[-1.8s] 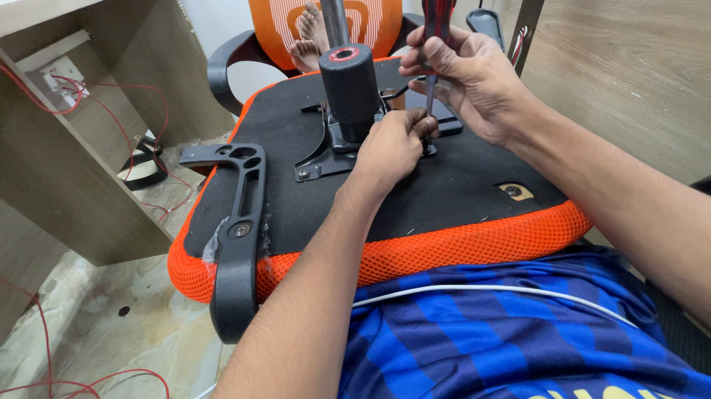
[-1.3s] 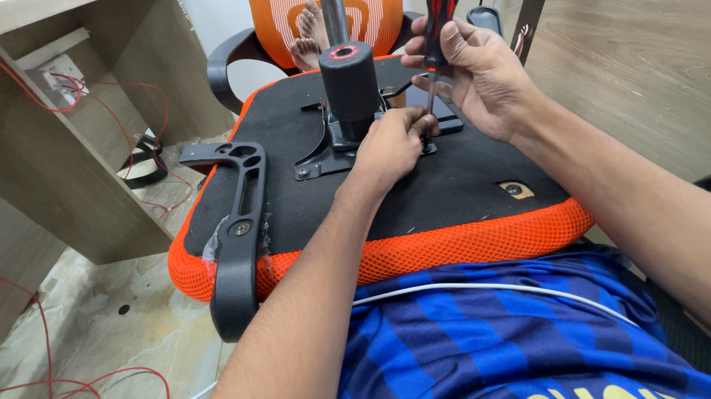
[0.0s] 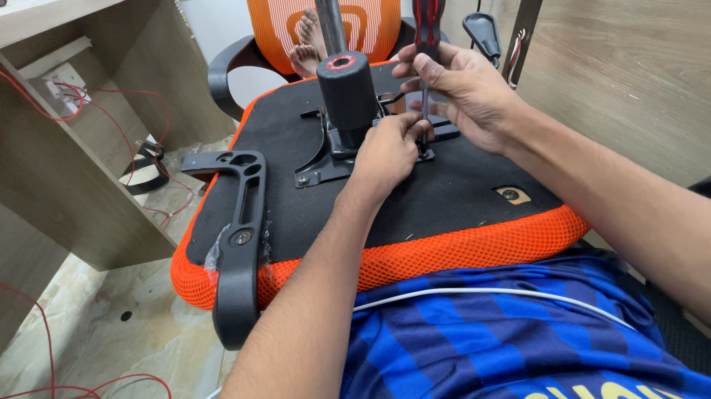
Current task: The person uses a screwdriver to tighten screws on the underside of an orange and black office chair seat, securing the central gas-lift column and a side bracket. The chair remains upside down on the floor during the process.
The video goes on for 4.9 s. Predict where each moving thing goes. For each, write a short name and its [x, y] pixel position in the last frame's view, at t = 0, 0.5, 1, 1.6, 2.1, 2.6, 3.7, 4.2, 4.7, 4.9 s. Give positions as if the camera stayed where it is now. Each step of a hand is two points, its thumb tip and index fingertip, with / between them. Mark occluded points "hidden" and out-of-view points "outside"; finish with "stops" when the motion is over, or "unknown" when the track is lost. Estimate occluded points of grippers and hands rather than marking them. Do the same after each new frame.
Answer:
right hand: [420, 63]/[404, 60] [418, 62]/[401, 64] [413, 66]/[429, 55] [419, 45]/[424, 41] [411, 37]/[409, 29] [434, 18]/[408, 22] [405, 38]/[414, 20] [411, 42]/[416, 25] [413, 40]/[424, 30] [428, 30]/[425, 28]

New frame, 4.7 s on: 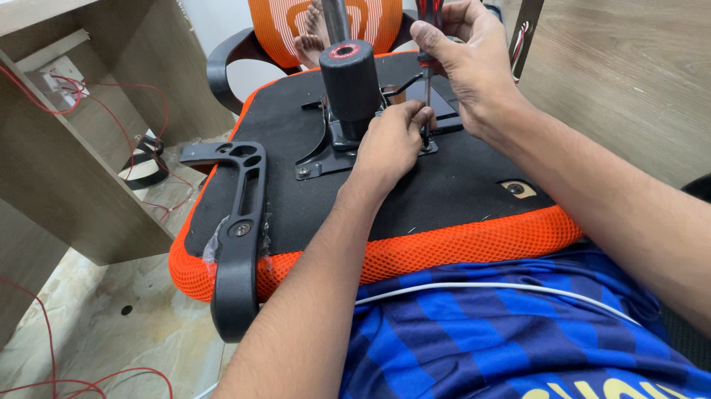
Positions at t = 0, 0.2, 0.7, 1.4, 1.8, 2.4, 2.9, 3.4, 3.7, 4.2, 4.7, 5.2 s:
red and black screwdriver: [428, 58] [434, 59] [384, 87] [298, 88] [285, 84] [287, 89] [284, 90] [275, 89] [273, 93] [282, 94] [281, 91] [269, 89]
left hand: [427, 110]/[428, 128] [429, 104]/[429, 117] [267, 94]/[281, 103] [222, 118]/[244, 120] [210, 112]/[238, 123] [289, 156]/[294, 139] [296, 152]/[302, 148] [296, 150]/[303, 144] [295, 145]/[306, 149] [298, 147]/[307, 146] [300, 149]/[305, 149] [297, 148]/[302, 151]
right hand: [418, 28]/[430, 17] [434, 18]/[431, 16] [391, 44]/[368, 48] [300, 59]/[287, 36] [281, 58]/[274, 18] [276, 62]/[270, 33] [273, 66]/[277, 50] [263, 71]/[252, 67] [267, 70]/[248, 70] [274, 46]/[271, 83] [268, 68]/[263, 76] [272, 75]/[252, 80]

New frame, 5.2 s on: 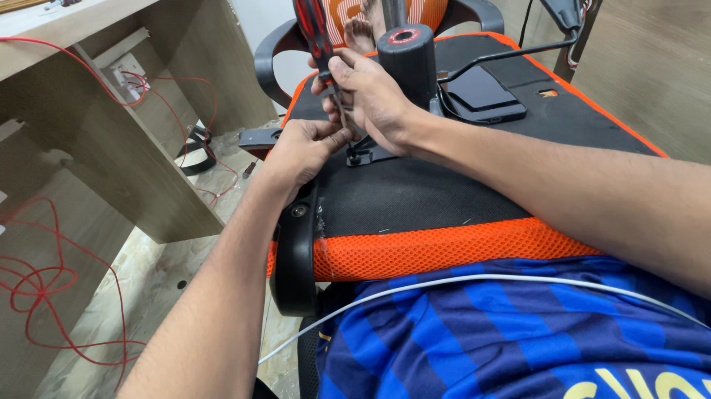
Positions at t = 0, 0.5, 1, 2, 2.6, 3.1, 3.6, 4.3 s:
right hand: [332, 59]/[311, 66] [325, 62]/[313, 58] [314, 49]/[310, 55] [330, 36]/[312, 49] [317, 14]/[329, 65] [312, 58]/[314, 43] [317, 48]/[317, 44] [310, 77]/[306, 58]

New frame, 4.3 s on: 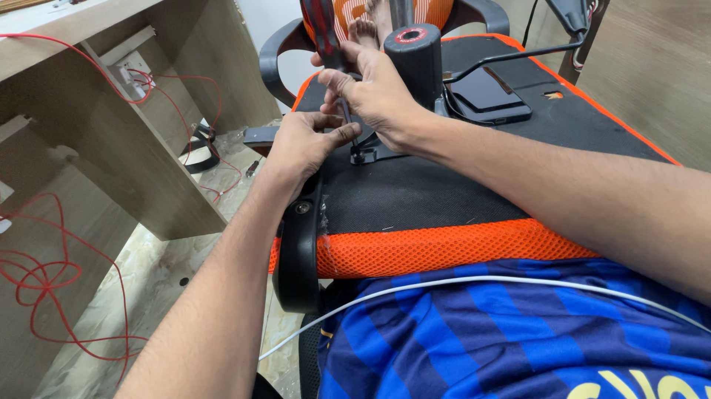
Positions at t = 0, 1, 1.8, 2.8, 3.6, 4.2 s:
red and black screwdriver: [336, 73] [338, 74] [331, 74] [319, 67] [334, 67] [326, 69]
right hand: [314, 74]/[311, 55] [322, 76]/[319, 63] [319, 81]/[314, 65] [319, 74]/[313, 67] [321, 85]/[318, 68] [316, 89]/[327, 54]

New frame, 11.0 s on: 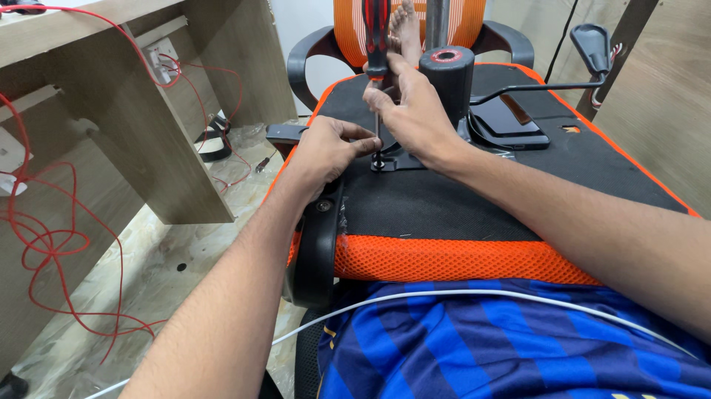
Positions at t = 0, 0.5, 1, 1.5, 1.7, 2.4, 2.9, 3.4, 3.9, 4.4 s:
red and black screwdriver: [377, 73] [376, 74] [375, 75] [379, 74] [373, 75] [379, 72] [380, 71] [379, 68] [387, 69] [383, 99]
small metal screw: [378, 161] [378, 161] [377, 162] [379, 161] [378, 161] [379, 161] [383, 162] [383, 161] [383, 155] [350, 116]
left hand: [378, 147]/[373, 141] [382, 141]/[383, 134] [383, 145]/[371, 139] [383, 144]/[375, 138] [383, 145]/[370, 139] [391, 142]/[375, 139] [385, 167]/[378, 152] [383, 168]/[375, 157] [379, 159]/[374, 149] [351, 125]/[345, 124]
right hand: [367, 92]/[368, 58] [372, 97]/[371, 67] [368, 99]/[371, 64] [362, 88]/[366, 75] [363, 90]/[376, 54] [376, 70]/[377, 44] [376, 66]/[375, 36] [376, 65]/[372, 40] [382, 52]/[377, 30] [355, 102]/[361, 103]

